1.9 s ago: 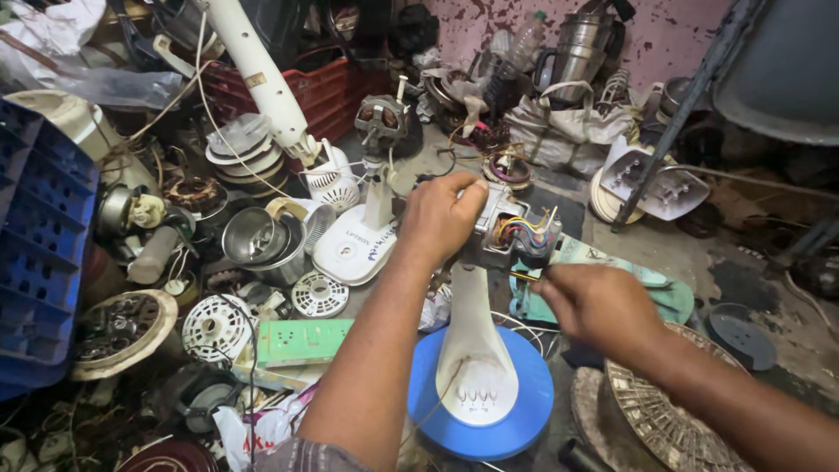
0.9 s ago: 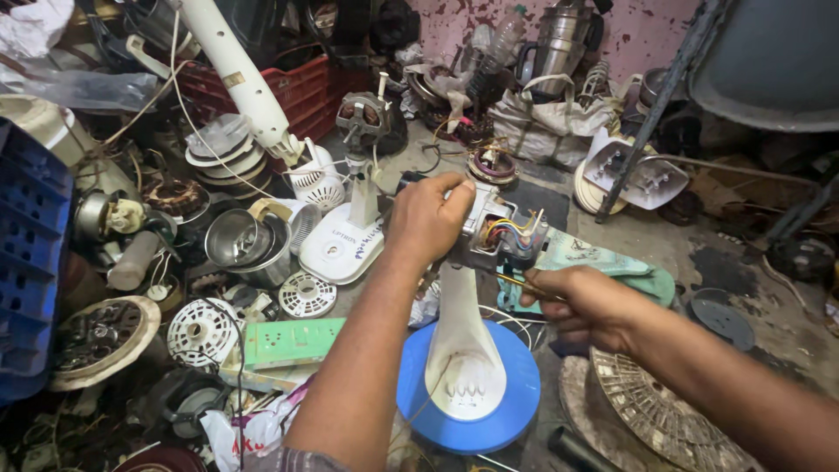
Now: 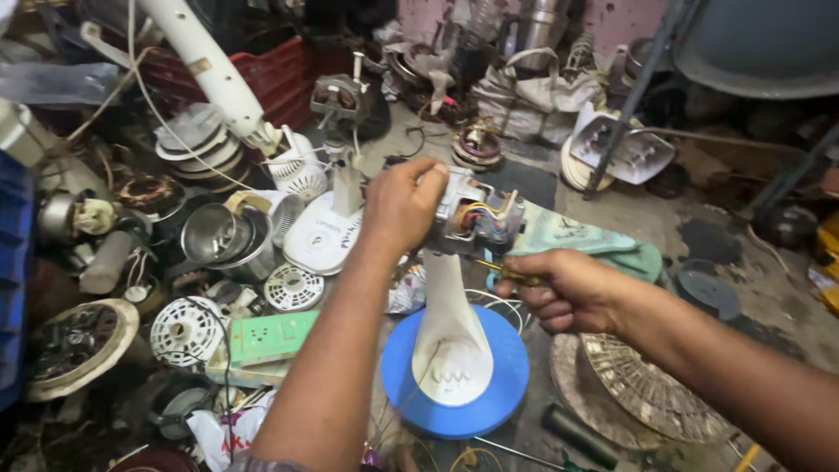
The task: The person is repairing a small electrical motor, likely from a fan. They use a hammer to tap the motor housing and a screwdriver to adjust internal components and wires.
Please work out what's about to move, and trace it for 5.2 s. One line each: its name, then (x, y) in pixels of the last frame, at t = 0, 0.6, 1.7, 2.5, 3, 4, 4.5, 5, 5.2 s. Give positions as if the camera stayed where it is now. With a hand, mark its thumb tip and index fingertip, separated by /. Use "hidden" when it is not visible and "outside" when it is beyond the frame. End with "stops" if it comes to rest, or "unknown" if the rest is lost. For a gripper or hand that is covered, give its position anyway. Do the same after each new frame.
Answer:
table fan with blue base and exposed motor: (450, 311) (453, 312) (450, 309) (451, 314) (446, 315) (436, 292) (458, 318) (510, 354) (510, 364)
small yellow screwdriver: (514, 274) (516, 273) (503, 270) (502, 270) (501, 273) (489, 253) (509, 290) (531, 442) outside
left hand: (446, 171)/(445, 172) (443, 171)/(442, 170) (437, 169)/(439, 167) (437, 171)/(437, 172) (438, 174)/(440, 174) (410, 159)/(415, 164) (450, 192)/(446, 190) (492, 280)/(488, 241) (455, 295)/(466, 276)
right hand: (510, 273)/(524, 287) (511, 283)/(526, 276) (503, 269)/(509, 284) (502, 281)/(522, 280) (506, 290)/(525, 281) (481, 264)/(493, 257) (522, 291)/(521, 326) (531, 460)/(538, 432) (551, 436)/(557, 411)

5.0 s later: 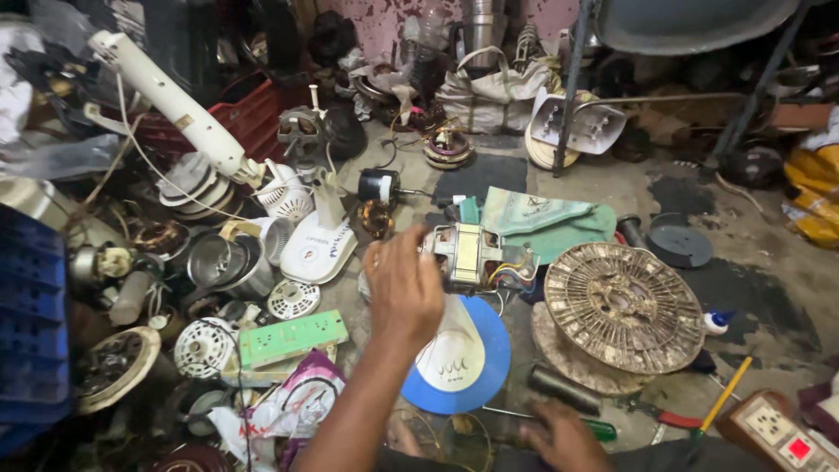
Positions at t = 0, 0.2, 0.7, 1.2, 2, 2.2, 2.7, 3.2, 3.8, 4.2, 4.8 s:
table fan with blue base and exposed motor: (452, 321) (461, 333) (467, 343) (467, 331) (457, 323) (462, 324) (463, 315) (446, 308) (447, 298) (428, 302) (457, 311)
small yellow screwdriver: (519, 412) (541, 462) stops
short dark metal pipe: (564, 389) (564, 389) (566, 407) (540, 351) (534, 320) (535, 326) (509, 308) (505, 316) (506, 294) (509, 275) (481, 300)
left hand: (428, 262)/(419, 231) (405, 282)/(412, 264) (404, 292)/(404, 291) (416, 294)/(407, 294) (403, 279)/(399, 293) (403, 279)/(399, 285) (405, 281)/(398, 284) (374, 277)/(370, 298) (356, 277)/(354, 293) (329, 286)/(333, 315) (373, 290)/(364, 287)
right hand: (521, 427)/(526, 401) (536, 402)/(540, 379) (577, 439)/(574, 418) (528, 358)/(545, 350) (521, 325)/(519, 319) (526, 323)/(519, 323) (497, 323)/(499, 312) (493, 318)/(487, 314) (498, 301)/(478, 290) (496, 281)/(480, 275) (483, 288)/(468, 299)

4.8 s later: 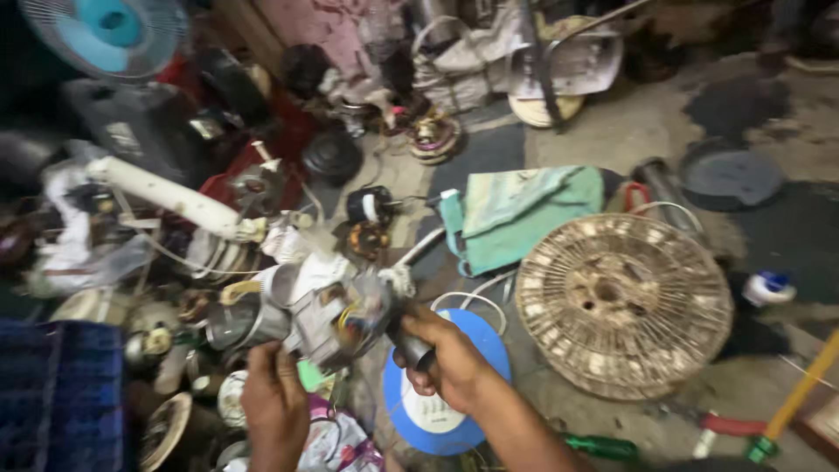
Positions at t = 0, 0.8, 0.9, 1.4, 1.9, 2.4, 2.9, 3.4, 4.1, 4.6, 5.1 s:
table fan with blue base and exposed motor: (400, 347) (412, 407) (399, 417) (406, 400) (409, 392) (412, 399) (387, 411) (359, 426) (342, 426) (366, 409) (384, 399)
short dark metal pipe: (404, 338) (492, 331) (496, 328) (457, 337) (444, 326) (507, 388) (386, 346) (426, 364) (311, 339) (419, 255) (441, 319)
left hand: (286, 355)/(286, 350) (304, 358)/(318, 344) (299, 360)/(313, 336) (302, 301)/(329, 286) (303, 307)/(327, 289) (301, 325)/(315, 315) (307, 383)/(317, 377) (300, 401)/(294, 396) (305, 410)/(299, 401) (296, 383)/(302, 367) (295, 350)/(303, 337)
right hand: (422, 317)/(412, 331) (474, 361)/(491, 329) (467, 362)/(488, 328) (428, 352)/(439, 322) (450, 345)/(452, 311) (461, 409)/(482, 376) (353, 397)/(354, 307) (406, 400)/(420, 344) (316, 338)/(302, 271) (405, 273)/(447, 193) (434, 332)/(463, 276)

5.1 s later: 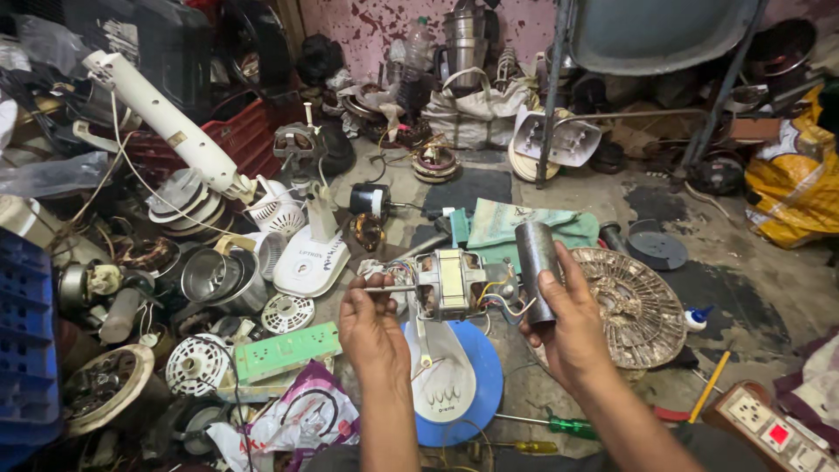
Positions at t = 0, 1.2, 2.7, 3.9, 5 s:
table fan with blue base and exposed motor: (439, 345) (437, 350) (489, 338) (467, 357) (465, 327)
short dark metal pipe: (539, 273) (568, 392) (599, 381) (492, 250) (481, 355)
left hand: (353, 288)/(360, 278) (343, 297)/(349, 283) (467, 368)/(419, 279) (447, 438)/(395, 340) (422, 364)/(359, 307)
right hand: (548, 276)/(556, 245) (566, 398)/(562, 394) (584, 390)/(585, 374) (482, 278)/(464, 242) (499, 394)/(508, 324)

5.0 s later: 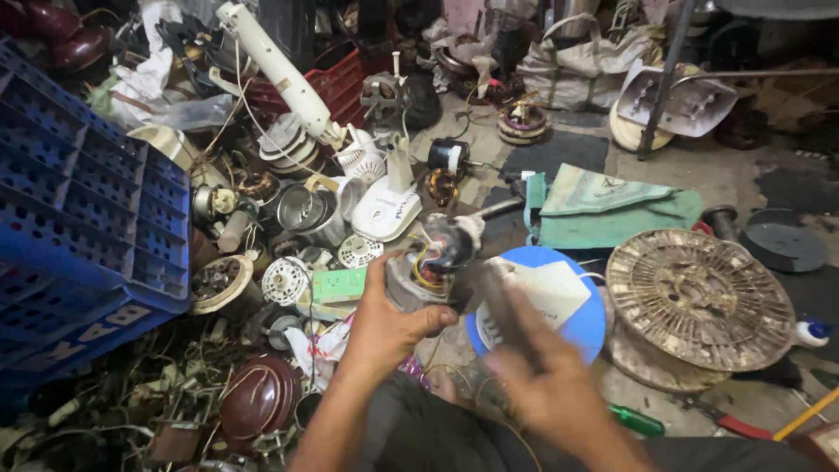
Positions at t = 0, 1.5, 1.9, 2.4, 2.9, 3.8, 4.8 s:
table fan with blue base and exposed motor: (498, 288) (536, 306) (525, 297) (522, 297) (516, 305) (483, 295) (492, 288)
short dark metal pipe: (505, 315) hidden hidden hidden hidden hidden (478, 269)
left hand: (448, 313)/(402, 254) (450, 290)/(451, 302) (459, 270)/(470, 281) (463, 278)/(469, 289) (442, 294)/(440, 293) (362, 322)/(368, 331) (377, 338)/(383, 329)
right hand: (517, 355)/(538, 289) (545, 226)/(577, 177) (540, 223)/(573, 175) (543, 229)/(596, 171) (525, 264)/(542, 186) (548, 362)/(544, 342) (488, 251)/(465, 281)

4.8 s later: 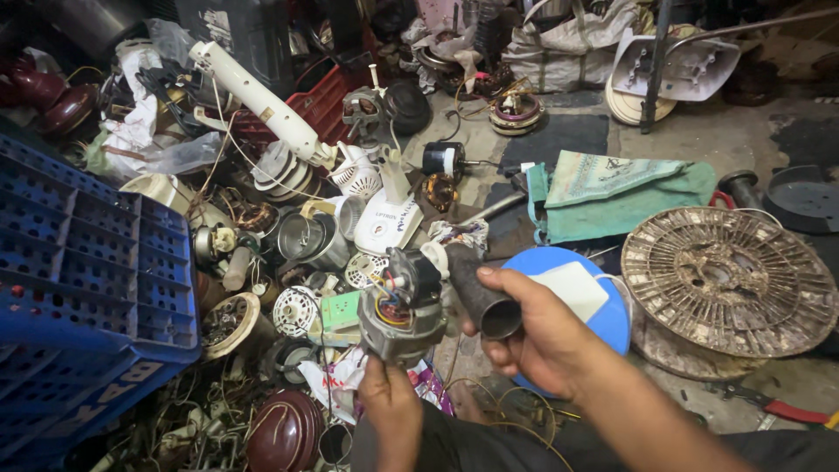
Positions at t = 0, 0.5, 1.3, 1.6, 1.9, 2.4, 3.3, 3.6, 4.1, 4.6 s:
table fan with blue base and exposed motor: (505, 295) (493, 305) (492, 274) (483, 272) (478, 264) (457, 275) (466, 276) (492, 285) (536, 304) (480, 312)
short dark metal pipe: (480, 290) (541, 297) (472, 313) (472, 300) (452, 291) (435, 290) (486, 289) (533, 272) (631, 293) (654, 294)
left hand: (393, 363)/(398, 352) (381, 356)/(386, 343) (371, 300)/(366, 273) (358, 294)/(356, 278) (351, 289)/(348, 280) (330, 303)/(333, 286) (347, 299)/(343, 271) (375, 299)/(381, 280) (462, 316)/(463, 312) (428, 254)/(429, 261)
right hand: (486, 270)/(468, 302) (539, 319)/(548, 265) (455, 341)/(472, 307) (468, 321)/(487, 282) (450, 312)/(467, 269) (437, 303)/(443, 266) (476, 301)/(487, 266) (536, 281)/(546, 258) (634, 298)/(641, 276) (602, 330)/(646, 284)

